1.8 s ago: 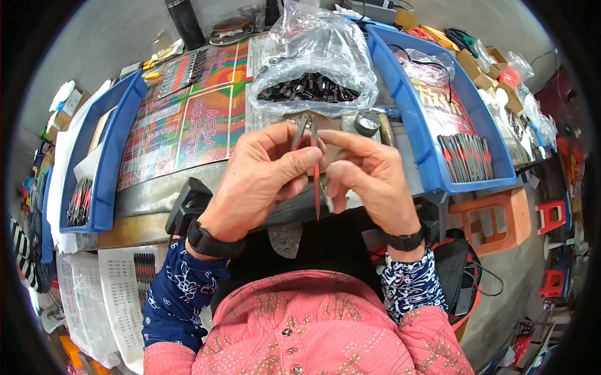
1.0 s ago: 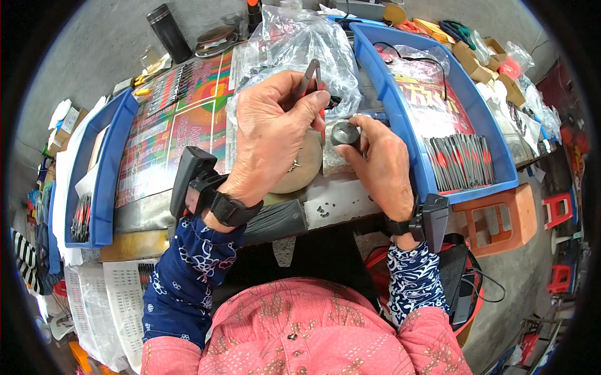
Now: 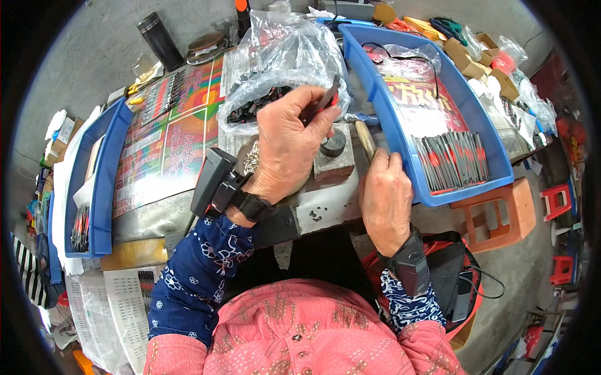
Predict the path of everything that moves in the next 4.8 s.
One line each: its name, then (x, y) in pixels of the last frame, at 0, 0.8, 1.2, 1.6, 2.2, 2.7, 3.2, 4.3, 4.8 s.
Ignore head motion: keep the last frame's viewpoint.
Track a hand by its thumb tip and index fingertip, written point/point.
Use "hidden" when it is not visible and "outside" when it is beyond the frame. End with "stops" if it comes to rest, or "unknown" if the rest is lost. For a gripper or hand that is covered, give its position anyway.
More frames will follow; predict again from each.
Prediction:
grey and red metal compass legs: (325, 101) (333, 113) (331, 113) (331, 111) (318, 102) (265, 156) (259, 227) (231, 251) (233, 252)
wooden-handled hammer: (368, 145) (421, 80) (426, 87) (470, 56) (380, 137) (367, 144) (360, 160) stops
left hand: (335, 110)/(334, 103) (336, 120)/(333, 119) (335, 121)/(331, 122) (334, 120)/(328, 121) (328, 111)/(326, 112) (271, 164)/(271, 155) (265, 233)/(264, 228) (220, 250)/(227, 241) (222, 251)/(230, 243)
right hand: (376, 170)/(378, 161) (444, 134)/(457, 100) (445, 133)/(446, 110) (476, 132)/(477, 98) (393, 165)/(401, 139) (372, 166)/(380, 148) (262, 219)/(261, 210) (235, 259)/(228, 218) (233, 263)/(226, 222)

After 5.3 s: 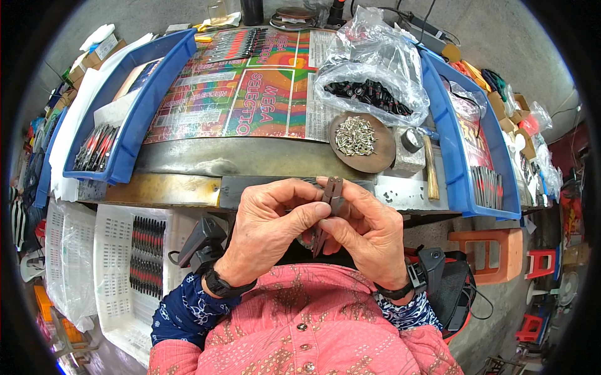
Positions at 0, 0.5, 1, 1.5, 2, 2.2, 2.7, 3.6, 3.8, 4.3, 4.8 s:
grey and red metal compass legs: (327, 210) (325, 210) (326, 206) (334, 134) (327, 130) (314, 178) (311, 183) (276, 171) (276, 171) (276, 174) (286, 191)
left hand: (321, 204)/(327, 199) (321, 205)/(325, 202) (323, 196)/(327, 197) (340, 118)/(341, 116) (329, 114)/(332, 114) (321, 158)/(323, 157) (326, 190)/(322, 175) (290, 176)/(286, 161) (288, 176)/(286, 160) (289, 178)/(287, 162) (297, 196)/(296, 180)
right hand: (323, 220)/(324, 177) (321, 222)/(322, 179) (320, 215)/(319, 174) (330, 141)/(324, 95) (323, 136)/(317, 100) (331, 157)/(322, 130) (330, 176)/(326, 160) (376, 96)/(387, 93) (376, 100)/(389, 99) (389, 94)/(389, 88) (364, 160)/(353, 150)

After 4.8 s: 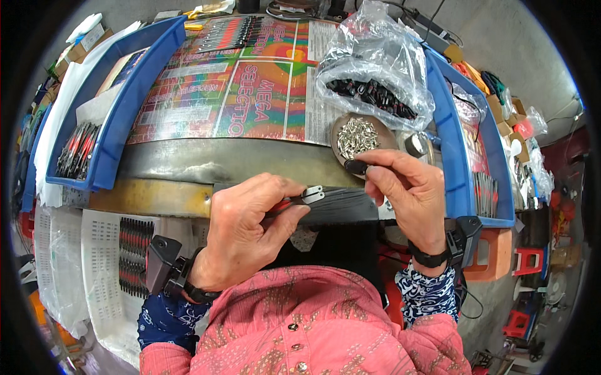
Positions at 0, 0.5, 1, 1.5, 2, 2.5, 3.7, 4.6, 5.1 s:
grey and red metal compass legs: (286, 203) (301, 230) (305, 237) (305, 250) (301, 256) (301, 261) (299, 251) (285, 221) (284, 228)
black plastic compass head: (357, 168) (347, 209) (343, 223) (333, 244) (330, 249) (327, 255) (328, 244) (312, 214) (313, 219)
left hand: (298, 209)/(298, 192) (312, 236)/(313, 218) (316, 242)/(318, 227) (318, 255)/(323, 238) (316, 259)/(318, 244) (314, 264)/(316, 251) (311, 249)/(315, 237) (301, 227)/(299, 209) (301, 231)/(300, 215)
right hand: (370, 171)/(359, 158) (360, 212)/(349, 199) (355, 221)/(344, 213) (341, 240)/(333, 235) (329, 254)/(330, 238) (331, 261)/(330, 246) (353, 238)/(349, 221) (362, 180)/(369, 161) (366, 179)/(370, 173)

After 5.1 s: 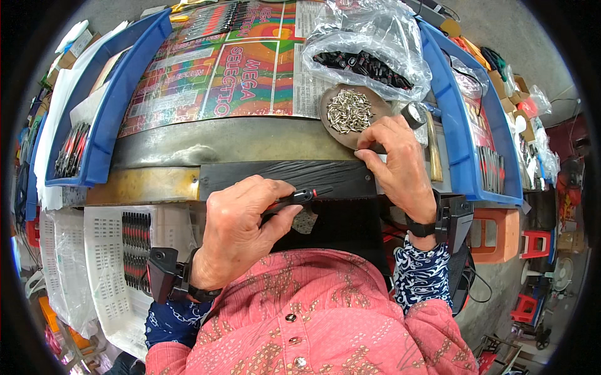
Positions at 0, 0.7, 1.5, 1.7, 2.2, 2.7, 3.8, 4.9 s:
grey and red metal compass legs: (273, 206) (277, 207) (289, 214) (290, 216) (292, 217) (294, 214) (293, 211) (307, 209)
black plastic compass head: (303, 196) (305, 197) (313, 205) (313, 207) (308, 208) (308, 205) (312, 201) (316, 204)
tiny silver screw: (357, 150) (364, 137) (319, 197) (317, 199) hidden hidden hidden hidden
left hand: (292, 209)/(289, 191) (295, 211)/(290, 194) (301, 218)/(302, 199) (301, 220)/(300, 202) (301, 222)/(299, 207) (296, 216)/(297, 205) (299, 212)/(300, 198) (307, 212)/(311, 195)
right hand: (362, 153)/(366, 146) (370, 141)/(370, 133) (322, 198)/(328, 189) (320, 201)/(326, 192) (318, 210)/(320, 197) (320, 213)/(315, 195) (323, 207)/(319, 187) (320, 197)/(321, 196)

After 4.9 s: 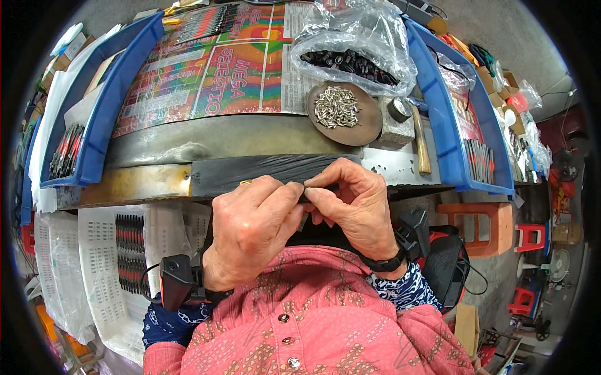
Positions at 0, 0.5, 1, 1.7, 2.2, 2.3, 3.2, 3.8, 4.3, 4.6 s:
grey and red metal compass legs: (296, 202) (277, 191) (269, 186) (267, 196) (269, 201) (273, 203) (282, 209) (288, 205) (285, 209) (290, 208)
black plastic compass head: (304, 196) (299, 183) (286, 177) (291, 184) (294, 189) (298, 191) (300, 197) (303, 195) (302, 197) (300, 200)
tiny silver screw: hidden hidden hidden (336, 140) (333, 156) (321, 180) (307, 193) (306, 192) hidden hidden
left hand: (296, 205)/(299, 187) (286, 197)/(285, 180) (277, 191)/(274, 174) (281, 199)/(276, 184) (284, 205)/(276, 191) (288, 206)/(282, 194) (294, 211)/(285, 199) (290, 210)/(288, 194) (283, 212)/(288, 194) (291, 211)/(290, 198)
right hand: (308, 189)/(309, 188) (339, 159)/(343, 145) (336, 147)/(340, 127) (342, 144)/(342, 133) (338, 160)/(341, 153) (323, 184)/(328, 175) (312, 198)/(319, 190) (304, 198)/(312, 185) (305, 198)/(299, 186) (305, 191)/(305, 192)

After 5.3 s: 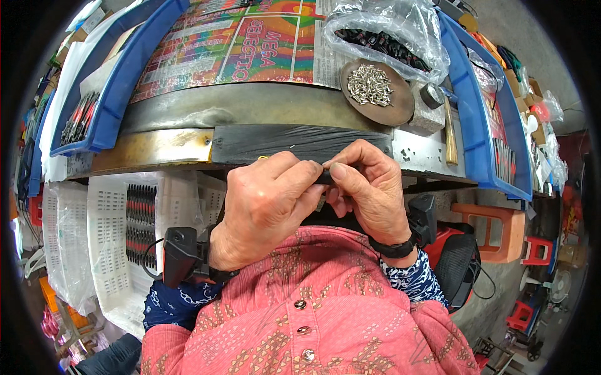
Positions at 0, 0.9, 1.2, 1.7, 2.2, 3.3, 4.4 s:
grey and red metal compass legs: (312, 183) (311, 174) (247, 100) (203, 29) (181, 36) (214, 16) hidden
black plastic compass head: (325, 176) (324, 167) (270, 92) (220, 23) (198, 32) (231, 15) hidden
left hand: (310, 185)/(315, 168) (316, 180)/(317, 164) (259, 106)/(255, 87) (208, 31)/(210, 21) (184, 39)/(187, 29) (221, 18)/(227, 10) (98, 81)/(98, 75)
right hand: (334, 167)/(332, 169) (334, 157)/(330, 158) (361, 147)/(359, 127) (359, 151)/(356, 144) (355, 171)/(356, 153) (355, 171)/(360, 159) (373, 150)/(371, 146)

